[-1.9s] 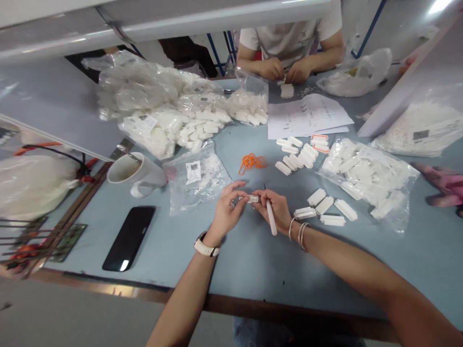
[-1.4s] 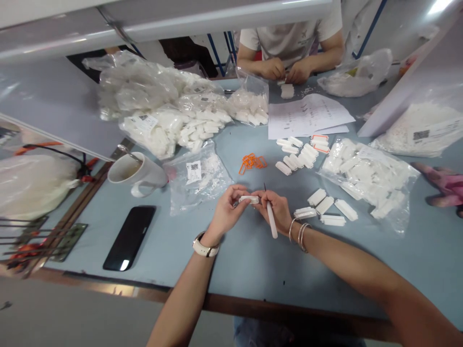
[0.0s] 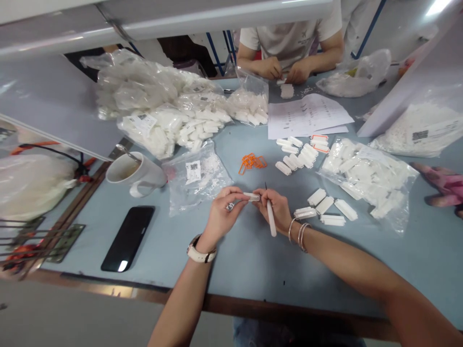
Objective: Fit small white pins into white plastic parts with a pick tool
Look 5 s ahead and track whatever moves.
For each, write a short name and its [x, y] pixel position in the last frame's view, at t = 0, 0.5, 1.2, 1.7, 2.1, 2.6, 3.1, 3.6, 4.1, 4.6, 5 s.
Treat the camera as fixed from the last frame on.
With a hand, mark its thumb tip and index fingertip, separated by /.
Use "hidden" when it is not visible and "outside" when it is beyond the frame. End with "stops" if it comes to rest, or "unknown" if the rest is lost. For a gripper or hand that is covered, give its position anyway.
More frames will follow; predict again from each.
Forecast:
left hand: [246, 200]/[249, 200] [249, 199]/[252, 201] [249, 199]/[244, 191] [231, 198]/[232, 201] [232, 192]/[232, 196] [245, 200]/[245, 202] [249, 202]/[252, 205] [248, 200]/[247, 195] [251, 202]/[245, 190] [235, 199]/[234, 204] [232, 204]/[233, 208]
right hand: [254, 201]/[263, 208] [254, 202]/[261, 210] [254, 203]/[261, 213] [255, 203]/[263, 211] [254, 204]/[263, 210] [253, 203]/[261, 210] [254, 202]/[258, 210] stops

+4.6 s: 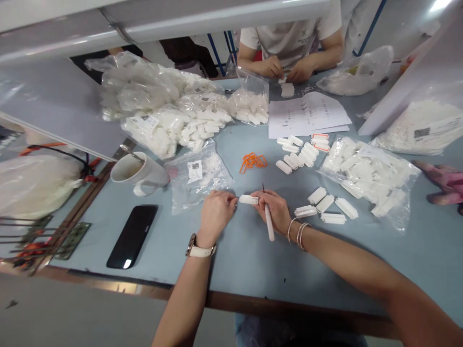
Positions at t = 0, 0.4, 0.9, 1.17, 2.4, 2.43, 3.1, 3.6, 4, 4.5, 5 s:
left hand: [236, 198]/[236, 203] [233, 203]/[235, 207] [231, 198]/[236, 199] [245, 198]/[247, 199] [234, 195]/[236, 197] [234, 196]/[235, 199] [231, 199]/[234, 202] [238, 196]/[243, 195] [246, 199]/[253, 200] [253, 201]/[253, 202] [254, 202]/[255, 203]

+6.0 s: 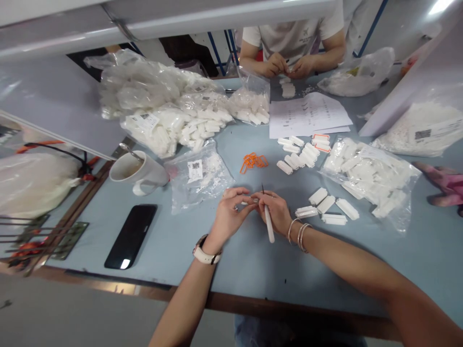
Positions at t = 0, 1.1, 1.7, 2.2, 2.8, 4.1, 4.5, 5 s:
left hand: [254, 202]/[255, 204] [234, 196]/[235, 198] [231, 205]/[233, 212] [236, 205]/[237, 211] [250, 204]/[252, 205] [254, 204]/[248, 192] [238, 202]/[238, 204] [238, 201]/[237, 205]

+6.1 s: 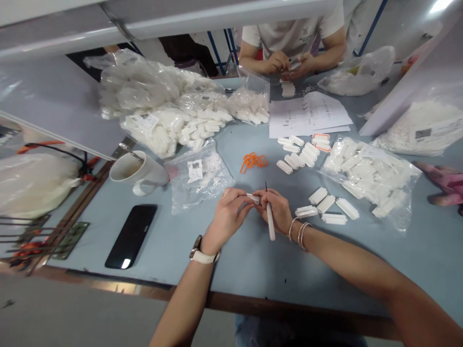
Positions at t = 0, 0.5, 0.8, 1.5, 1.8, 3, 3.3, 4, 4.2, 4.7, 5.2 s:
white-handled pick tool: [270, 219] [269, 226] [270, 225] [271, 216] [285, 211] [286, 204] [286, 204] [284, 204] [283, 204] [281, 204] [285, 205]
left hand: [252, 202]/[254, 203] [254, 205]/[254, 198] [256, 207]/[251, 195] [246, 198]/[242, 193] [247, 198]/[241, 193] [253, 202]/[245, 200] stops
right hand: [256, 203]/[261, 210] [259, 207]/[257, 216] [260, 207]/[257, 217] [263, 202]/[263, 205] [273, 192]/[270, 194] [270, 192]/[269, 208] stops

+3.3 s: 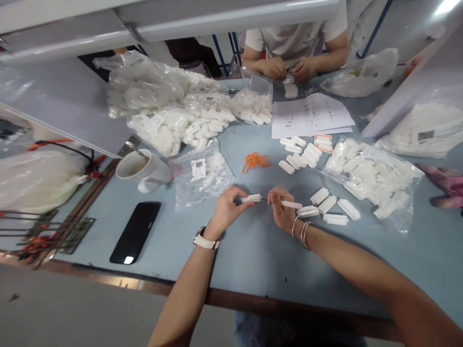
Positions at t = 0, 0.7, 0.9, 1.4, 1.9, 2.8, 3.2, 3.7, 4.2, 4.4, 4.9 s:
right hand: [272, 191]/[271, 207] [269, 190]/[271, 208] [268, 189]/[271, 207] [268, 189]/[270, 208] [270, 190]/[271, 209] [262, 193]/[265, 208] [272, 190]/[272, 208] [271, 190]/[272, 207] [269, 190]/[271, 207] [267, 189]/[271, 207] [274, 188]/[274, 206]

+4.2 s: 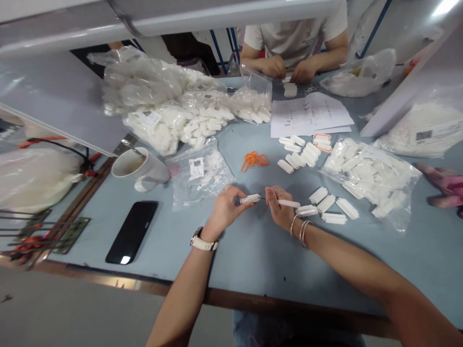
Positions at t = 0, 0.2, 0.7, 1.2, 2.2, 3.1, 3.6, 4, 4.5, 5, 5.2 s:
white oblong plastic part: [250, 200] [250, 200] [252, 199] [257, 198] stops

